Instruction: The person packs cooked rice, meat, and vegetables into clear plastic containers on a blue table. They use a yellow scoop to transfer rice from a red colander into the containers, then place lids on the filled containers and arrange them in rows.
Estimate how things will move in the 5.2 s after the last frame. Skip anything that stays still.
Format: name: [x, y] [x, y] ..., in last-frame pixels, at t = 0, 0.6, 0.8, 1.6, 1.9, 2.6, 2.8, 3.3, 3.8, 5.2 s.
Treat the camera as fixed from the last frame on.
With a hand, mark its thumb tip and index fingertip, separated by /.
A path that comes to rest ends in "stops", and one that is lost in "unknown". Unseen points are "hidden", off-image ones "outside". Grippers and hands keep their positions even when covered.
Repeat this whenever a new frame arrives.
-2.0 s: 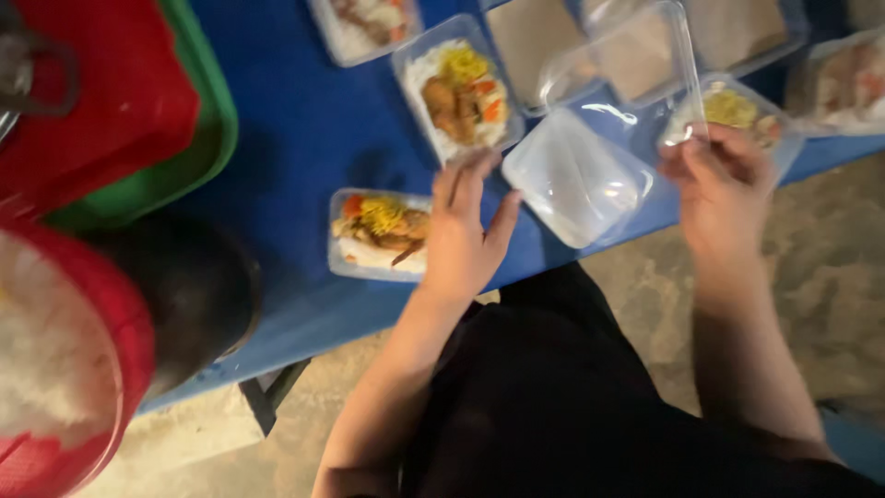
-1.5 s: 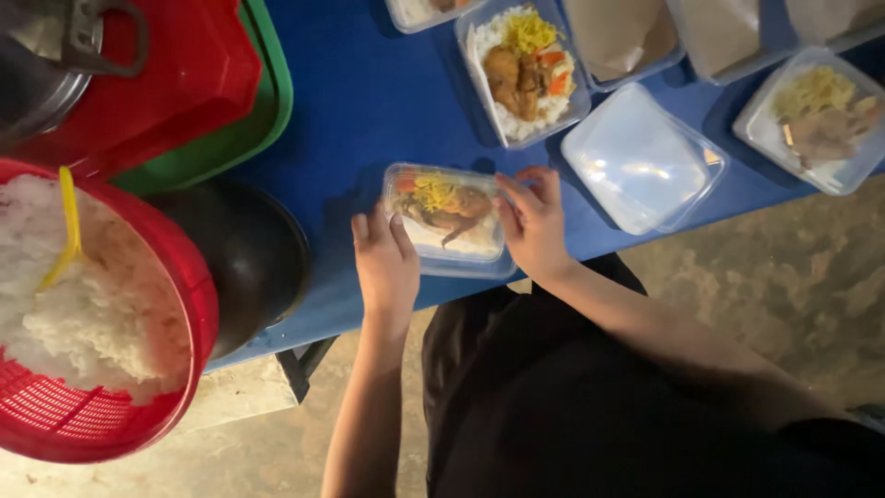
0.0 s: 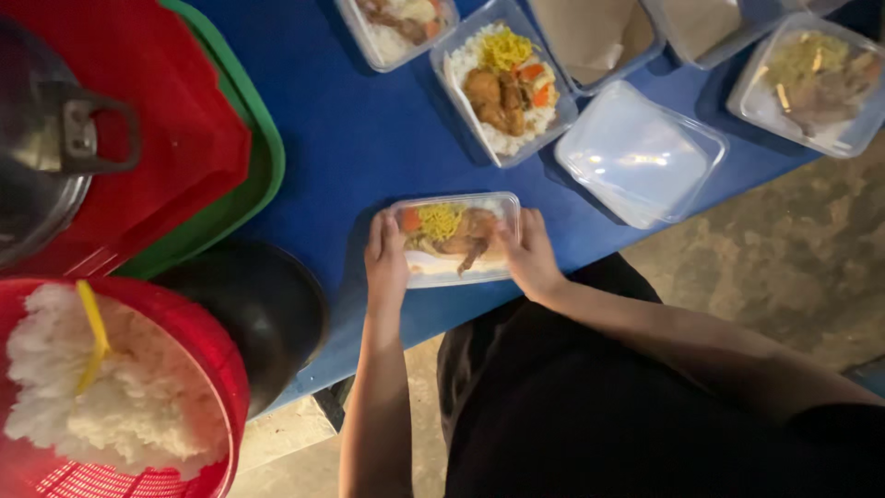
meal container with chicken wing: [456, 241] outside outside [878, 6] stops
clear plastic lid: [456, 238] outside outside [883, 3] stops
meal container with chicken and carrots: [503, 83] [503, 83] [503, 83] [503, 83] [503, 83] [532, 90] [520, 93] [481, 171] [477, 189] [471, 181]
clear plastic lid: hidden hidden hidden [685, 189] [682, 181] [737, 139] [784, 153] [620, 175] [479, 192] [477, 173]
left hand: [390, 222]/[404, 212] [630, 169]/[624, 162] [784, 105]/[769, 104] [613, 179]/[601, 160] [602, 181]/[594, 160] [486, 65]/[484, 46] [465, 83]/[464, 68] [442, 213]/[436, 212] [415, 202]/[401, 177] [446, 185]/[425, 138]
right hand: [502, 221]/[505, 216] [763, 205]/[788, 173] outside/[868, 161] [749, 223]/[740, 218] [706, 210]/[700, 205] [729, 193]/[709, 170] [740, 209]/[721, 194] [653, 207]/[646, 193] [549, 182]/[552, 137] [486, 220]/[511, 136]

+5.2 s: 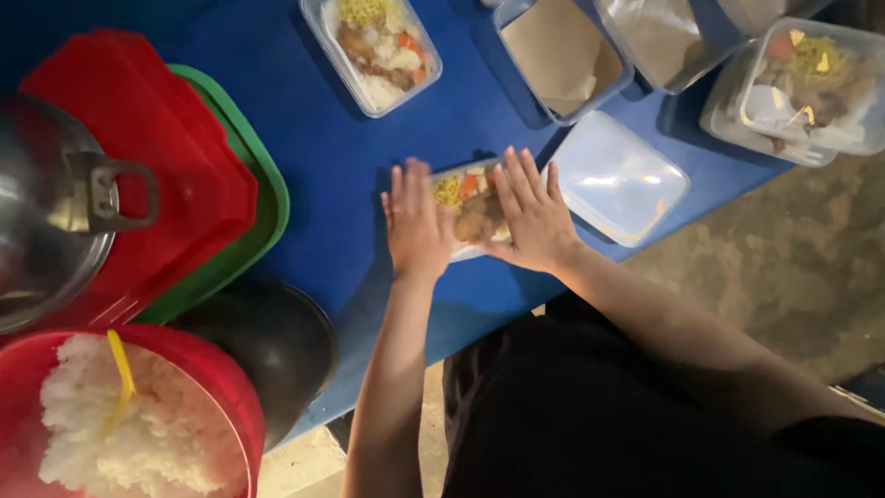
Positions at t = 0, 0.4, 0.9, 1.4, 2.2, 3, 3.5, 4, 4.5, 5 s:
meal container with chicken and carrots: [467, 208] [478, 210] [480, 203] [485, 205] [486, 204] [478, 200] [474, 204] [465, 210] [464, 232] [460, 163]
clear plastic lid: [467, 205] [480, 203] [482, 197] [485, 199] [487, 200] [479, 196] [476, 199] [465, 209] [463, 233] [458, 163]
left hand: [441, 212]/[422, 168] [488, 266]/[453, 171] [480, 257]/[458, 164] [478, 256]/[457, 166] [483, 253]/[455, 166] [486, 261]/[462, 168] [489, 262]/[443, 170] [480, 240]/[414, 177] [426, 253]/[421, 229] [401, 175]/[426, 166]
right hand: [479, 246]/[503, 168] [492, 262]/[507, 175] [539, 246]/[539, 227] [541, 242]/[550, 228] [537, 237]/[542, 224] [539, 232]/[536, 223] [519, 238]/[525, 187] [472, 242]/[496, 162] [499, 215]/[495, 223] [504, 135]/[484, 158]

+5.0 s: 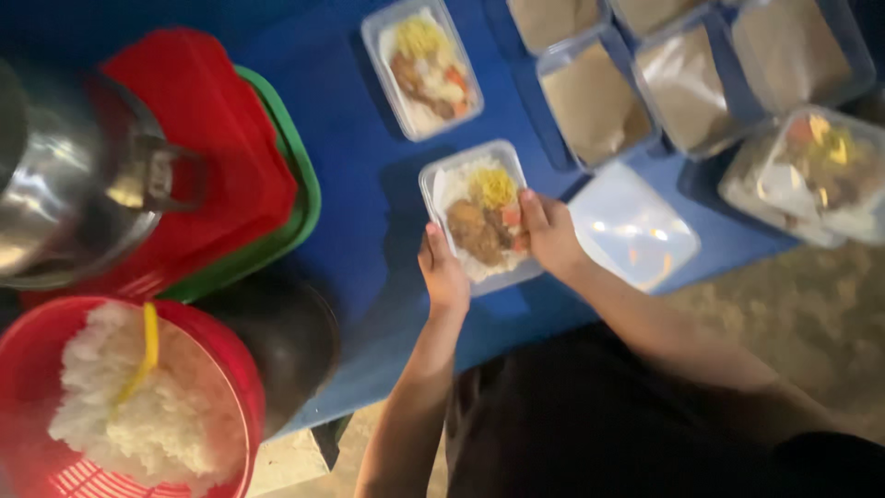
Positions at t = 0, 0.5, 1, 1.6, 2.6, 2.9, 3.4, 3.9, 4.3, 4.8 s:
meal container with chicken wing: [820, 169] [820, 169] [820, 169] [820, 169] [820, 169] [790, 222] [790, 235] [694, 182] [501, 117] [479, 64]
clear plastic lid: [826, 169] [826, 169] [826, 169] [826, 169] [826, 169] [793, 221] [794, 234] [697, 182] [501, 117] [479, 63]
meal container with chicken and carrots: [484, 217] [440, 98] [418, 58] [328, 73] [363, 102] stops
clear plastic lid: [484, 217] [440, 97] [417, 56] [327, 72] [362, 101] stops
left hand: [430, 229]/[452, 220] [370, 69]/[400, 91] [383, 108]/[379, 102] [297, 143]/[309, 122] [617, 268]/[635, 267] [765, 247]/[744, 237] [728, 243]/[713, 232] [612, 206]/[614, 192] [453, 127]/[472, 114] [449, 155]/[464, 132]
right hand: [528, 193]/[507, 212] [478, 63]/[462, 90] [461, 38]/[442, 35] [367, 62]/[362, 32] [849, 226]/[838, 221] [852, 235]/[815, 222] [799, 245]/[755, 242] [742, 178]/[694, 181] [552, 100]/[523, 106] [533, 63]/[506, 62]

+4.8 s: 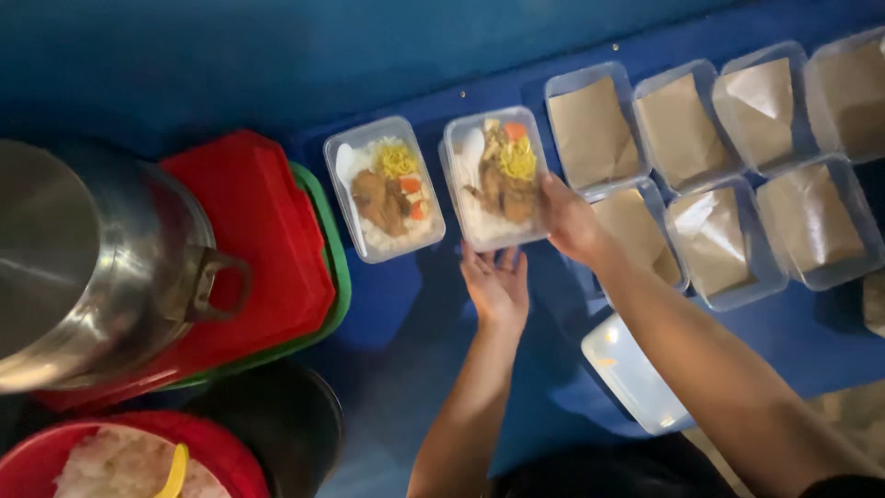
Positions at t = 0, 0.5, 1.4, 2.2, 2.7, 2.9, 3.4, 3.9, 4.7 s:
meal container with chicken wing: [498, 177] [458, 157] [451, 129] [445, 130] [460, 132] [460, 130] [462, 135] [453, 159] [453, 159]
clear plastic lid: [498, 177] [458, 157] [450, 129] [445, 130] [459, 132] [460, 130] [462, 135] [454, 158] [454, 158]
meal container with chicken and carrots: [384, 188] [364, 182] [354, 160] [351, 154] [368, 159] [368, 157] [373, 162] [367, 190] [367, 190]
clear plastic lid: [384, 188] [363, 182] [354, 160] [351, 154] [368, 159] [368, 157] [373, 162] [367, 189] [367, 189]
left hand: [460, 251]/[474, 228] [364, 246]/[377, 216] [328, 237]/[358, 210] [380, 220]/[436, 197] [369, 231]/[388, 211] [365, 228]/[369, 217] [377, 229]/[388, 213] [413, 302]/[423, 299] [840, 330]/[833, 319]
right hand: [546, 176]/[519, 171] [501, 152]/[470, 145] [522, 162]/[468, 162] [480, 183]/[490, 161] [510, 180]/[481, 178] [492, 185]/[480, 183] [482, 187]/[474, 183] [670, 300]/[638, 288] outside

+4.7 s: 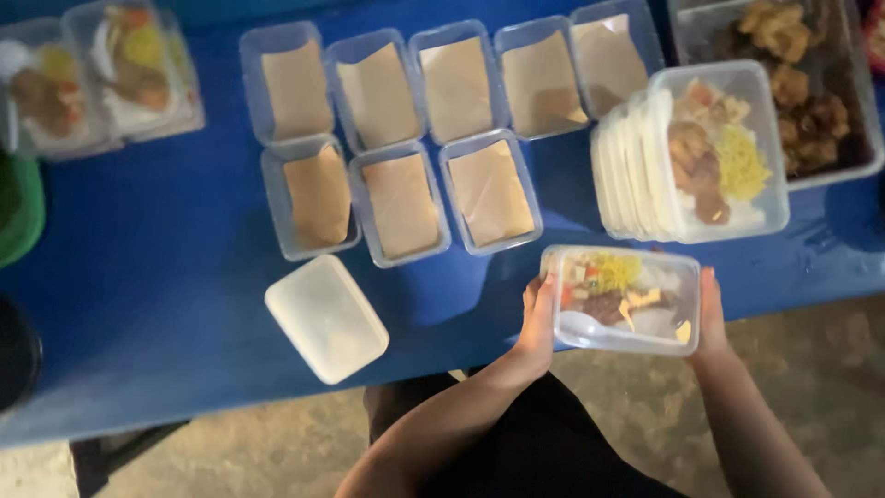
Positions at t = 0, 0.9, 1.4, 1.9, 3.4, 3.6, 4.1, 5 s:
short stack of lidded meal containers: [622, 300] [217, 293] [258, 285] [258, 285] [132, 40] [132, 37] [107, 31] outside
lidded meal container with drumstick: hidden hidden hidden hidden [174, 258] [174, 258] [174, 258] [79, 228]
left hand: [547, 284]/[558, 277] [77, 273]/[147, 258] [103, 217]/[136, 227] [203, 166]/[200, 144] [62, 55]/[105, 48] [70, 54]/[104, 45] [74, 59]/[111, 48] [69, 262]/[55, 236]
right hand: [709, 271]/[657, 259] [274, 272]/[261, 257] [283, 253]/[297, 231] [223, 101]/[229, 101] [144, 56]/[142, 29] [148, 46]/[145, 24] [151, 48]/[153, 22] [159, 250]/[158, 205]

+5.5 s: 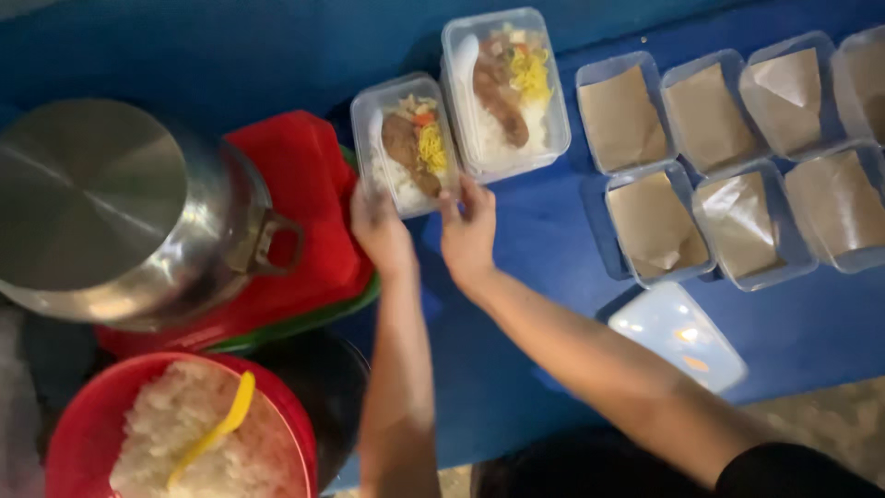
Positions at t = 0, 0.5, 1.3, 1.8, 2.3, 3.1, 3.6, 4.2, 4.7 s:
short stack of lidded meal containers: [505, 94] [505, 94] [515, 79] [544, 97] stops
lidded meal container with drumstick: [405, 145] [427, 134] stops
tall stack of lidded meal containers: hidden hidden hidden outside outside outside outside [555, 288] [574, 296]
left hand: [385, 190]/[370, 174] [401, 194]/[384, 186] [478, 163]/[506, 150] [473, 162]/[494, 149] [810, 242]/[824, 240] outside outside [505, 307]/[518, 267] [544, 318]/[520, 282]
right hand: [446, 194]/[454, 174] [499, 178]/[525, 167] [542, 134]/[546, 121] [551, 152]/[559, 135] outside outside outside [592, 250]/[557, 240] [623, 289]/[599, 266]

